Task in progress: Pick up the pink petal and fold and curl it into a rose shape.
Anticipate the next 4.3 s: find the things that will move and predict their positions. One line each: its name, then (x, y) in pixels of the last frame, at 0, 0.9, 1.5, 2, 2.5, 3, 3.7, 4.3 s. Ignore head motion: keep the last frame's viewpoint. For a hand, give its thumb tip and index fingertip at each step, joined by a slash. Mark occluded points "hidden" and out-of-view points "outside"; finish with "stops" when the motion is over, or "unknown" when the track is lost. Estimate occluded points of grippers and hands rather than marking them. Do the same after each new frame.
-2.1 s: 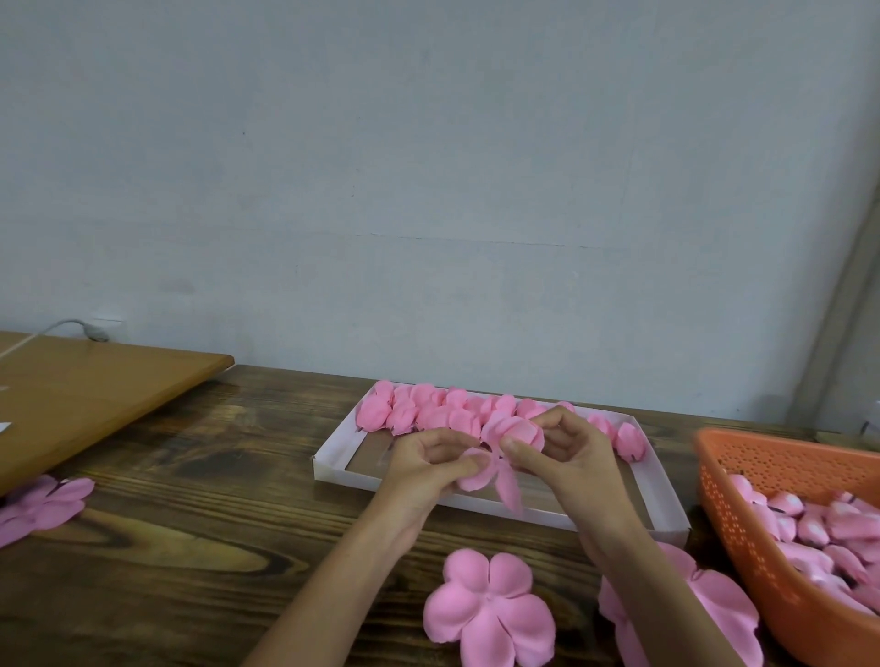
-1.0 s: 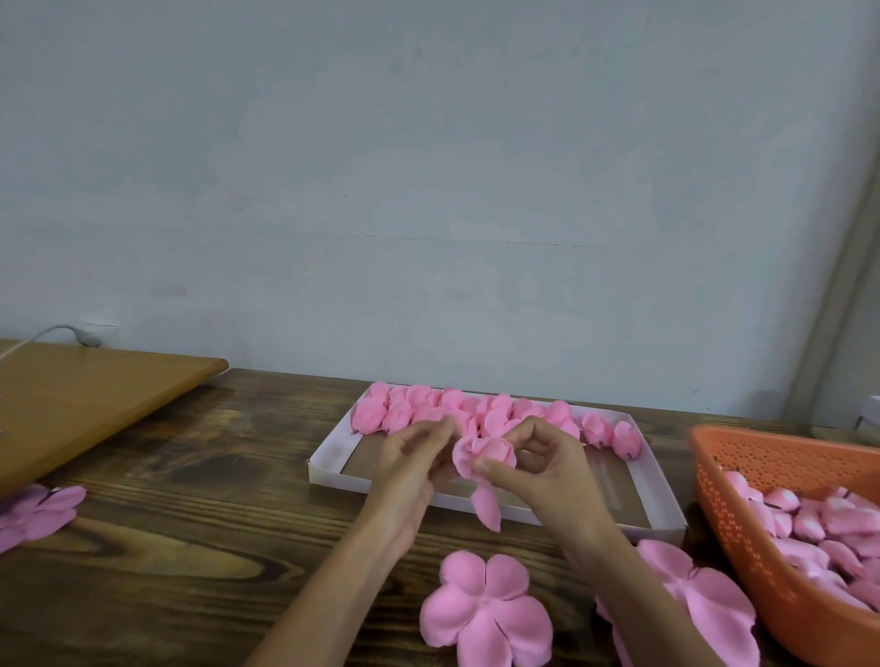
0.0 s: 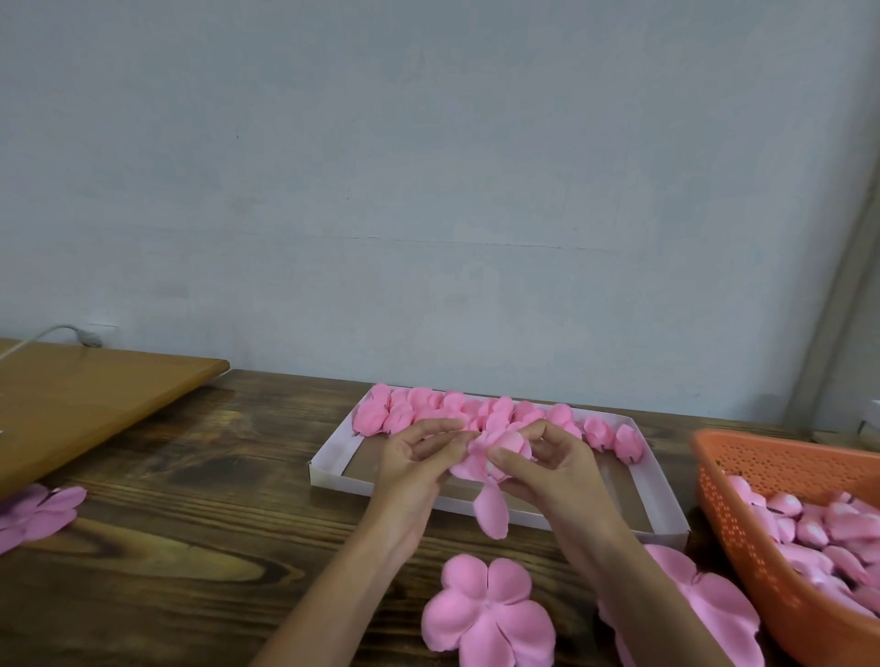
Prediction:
pink foam rose bud: (496, 457) (459, 476) (465, 477) (419, 470) (420, 472) (416, 468) (420, 458) (425, 455)
left hand: (471, 443)/(465, 425) (439, 418)/(496, 452) (450, 420)/(482, 480) (404, 417)/(428, 463) (402, 413)/(434, 458) (402, 412)/(436, 460) (394, 411)/(440, 447) (399, 411)/(438, 446)
right hand: (491, 454)/(499, 448) (442, 487)/(455, 469) (456, 484)/(490, 470) (436, 515)/(464, 488) (429, 506)/(444, 495) (434, 516)/(434, 489) (441, 515)/(412, 490) (439, 512)/(410, 490)

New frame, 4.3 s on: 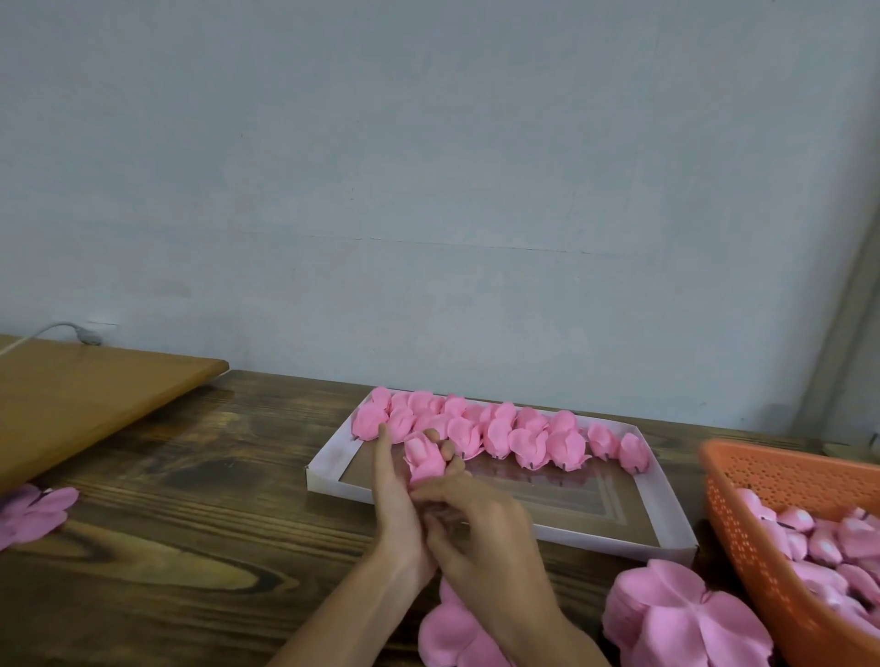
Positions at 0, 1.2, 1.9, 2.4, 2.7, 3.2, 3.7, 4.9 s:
pink foam rose bud: (425, 462) (457, 487) (453, 499) (450, 496) (443, 496) (466, 500) (491, 489) (470, 493)
left hand: (399, 417)/(438, 453) (462, 425)/(477, 486) (445, 426)/(474, 497) (431, 420)/(460, 499) (407, 420)/(465, 488) (445, 421)/(501, 481) (495, 559)/(501, 485) (515, 516)/(499, 509)
right hand: (438, 522)/(408, 499) (464, 506)/(466, 493) (463, 528)/(477, 523) (448, 537)/(453, 518) (460, 533)/(434, 479) (461, 531)/(450, 476) (484, 512)/(492, 456) (481, 500)/(469, 469)

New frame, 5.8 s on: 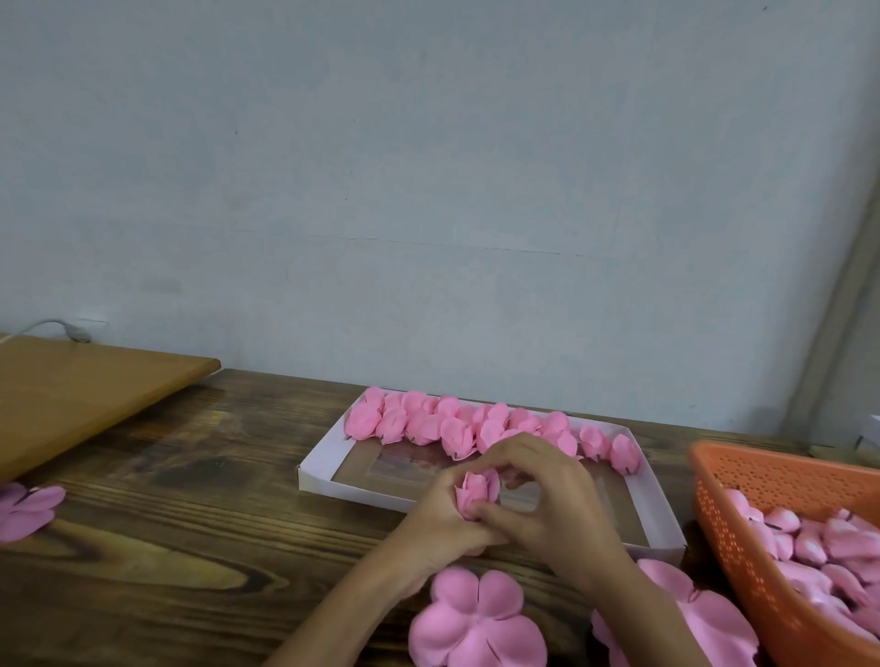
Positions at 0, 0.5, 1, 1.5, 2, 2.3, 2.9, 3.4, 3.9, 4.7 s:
pink foam rose bud: (476, 492) (460, 488) (456, 493) (419, 466) (433, 471) (432, 470) (420, 465) (425, 468) (429, 466) (435, 472)
left hand: (514, 524)/(516, 498) (495, 497)/(497, 498) (473, 498)/(482, 513) (468, 437)/(470, 439) (479, 445)/(477, 480) (474, 437)/(476, 475) (473, 446)/(458, 478) (469, 464)/(450, 478) (467, 474)/(461, 463) (464, 474)/(447, 480)
right hand: (470, 510)/(473, 478) (468, 494)/(466, 480) (465, 490)/(455, 484) (428, 509)/(429, 465) (445, 476)/(428, 484) (439, 484)/(429, 473) (464, 474)/(459, 472) (445, 491)/(433, 465) (446, 498)/(428, 468) (446, 499)/(427, 466)

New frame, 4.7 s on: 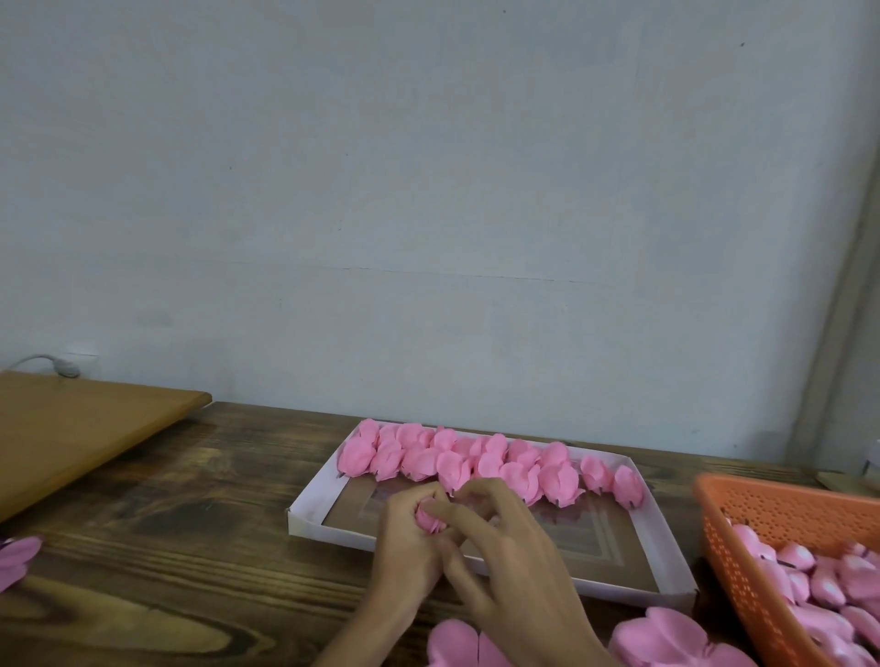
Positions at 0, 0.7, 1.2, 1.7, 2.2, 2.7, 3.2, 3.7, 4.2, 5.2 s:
pink foam rose bud: (430, 517) (430, 516) (421, 509) (413, 503) (421, 507) (412, 502) (394, 497) (407, 502) (409, 506) (415, 508)
pink five-lobed foam petal: (463, 651) (463, 651) (463, 651) (463, 651) (463, 651) outside (493, 570) (470, 547) (445, 551) (444, 551)
left hand: (461, 517)/(443, 524) (480, 495)/(464, 505) (474, 484)/(469, 519) (469, 497)/(433, 530) (481, 517)/(430, 527) (472, 508)/(423, 525) (431, 464)/(411, 517) (417, 449)/(427, 501) (420, 453)/(436, 494) (430, 457)/(445, 504)
right hand: (441, 548)/(421, 512) (428, 546)/(430, 518) (445, 517)/(432, 542) (452, 648)/(445, 615) (453, 637)/(440, 618) (453, 628)/(444, 616) (474, 526)/(491, 532) (479, 519)/(477, 523) (453, 528)/(458, 540) (445, 523)/(449, 534)

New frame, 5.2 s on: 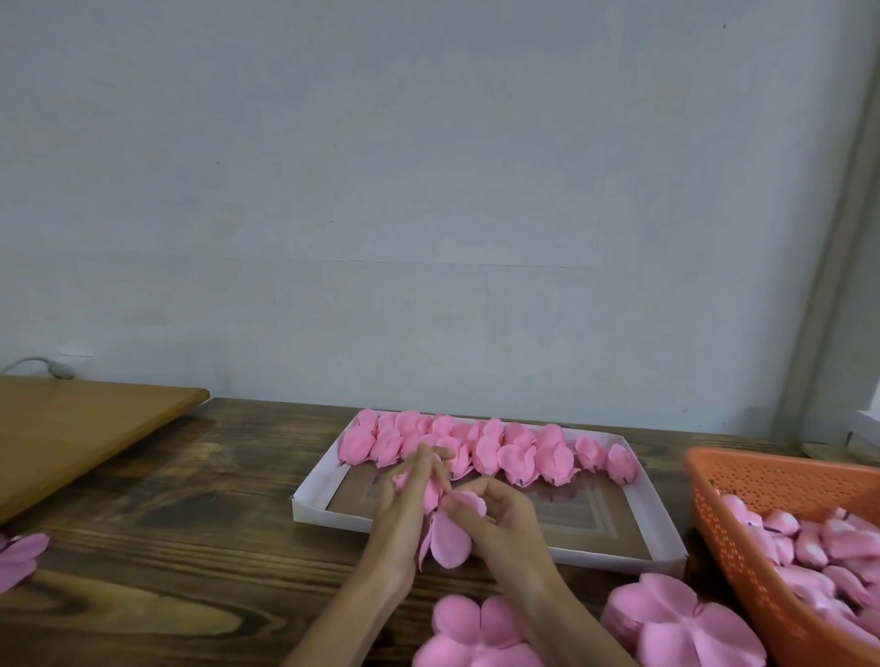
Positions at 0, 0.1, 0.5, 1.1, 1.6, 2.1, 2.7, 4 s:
pink foam rose bud: (417, 490) (417, 489) (429, 485) (452, 485) (478, 469) (458, 485) (456, 493) (467, 488)
pink five-lobed foam petal: (447, 523) (447, 522) (447, 530) (463, 524) (460, 489) (456, 503) (457, 520) (461, 511)
left hand: (430, 440)/(446, 486) (431, 439)/(450, 480) (449, 443)/(457, 427) (455, 451)/(468, 445) (457, 487)/(450, 462) (450, 474)/(440, 451) (447, 478)/(448, 475) (456, 469)/(459, 470)
right hand: (446, 503)/(450, 513) (447, 504)/(450, 513) (440, 498)/(433, 481) (447, 501)/(442, 469) (470, 488)/(476, 462) (447, 507)/(456, 473) (444, 512)/(447, 480) (460, 508)/(462, 479)

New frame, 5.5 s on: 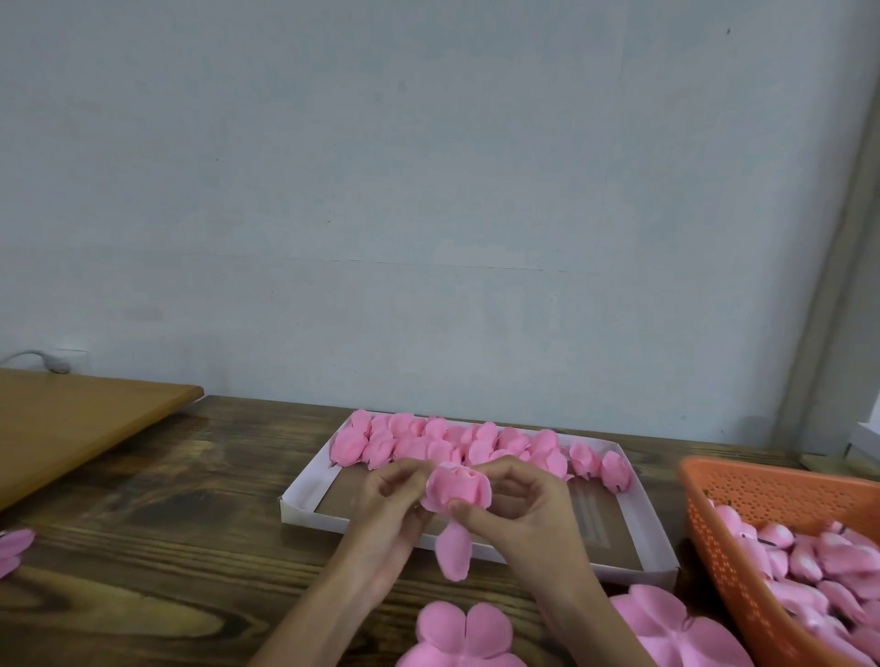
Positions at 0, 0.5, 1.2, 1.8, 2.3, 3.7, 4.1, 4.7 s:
pink foam rose bud: (458, 488) (425, 514) (417, 512) (382, 505) (386, 503) (401, 510) (404, 511) (406, 504)
pink five-lobed foam petal: (454, 513) (431, 538) (418, 522) (397, 517) (393, 508) (404, 516) (406, 519) (406, 511)
left hand: (434, 469)/(444, 477) (403, 443)/(458, 475) (411, 449)/(442, 494) (367, 432)/(386, 485) (380, 434)/(402, 477) (408, 439)/(408, 492) (411, 443)/(410, 500) (375, 430)/(436, 475)
right hand: (449, 507)/(460, 484) (417, 540)/(419, 513) (413, 532)/(437, 505) (417, 528)/(432, 537) (416, 515)/(419, 524) (417, 522)/(414, 516) (409, 522)/(427, 515) (424, 545)/(401, 497)

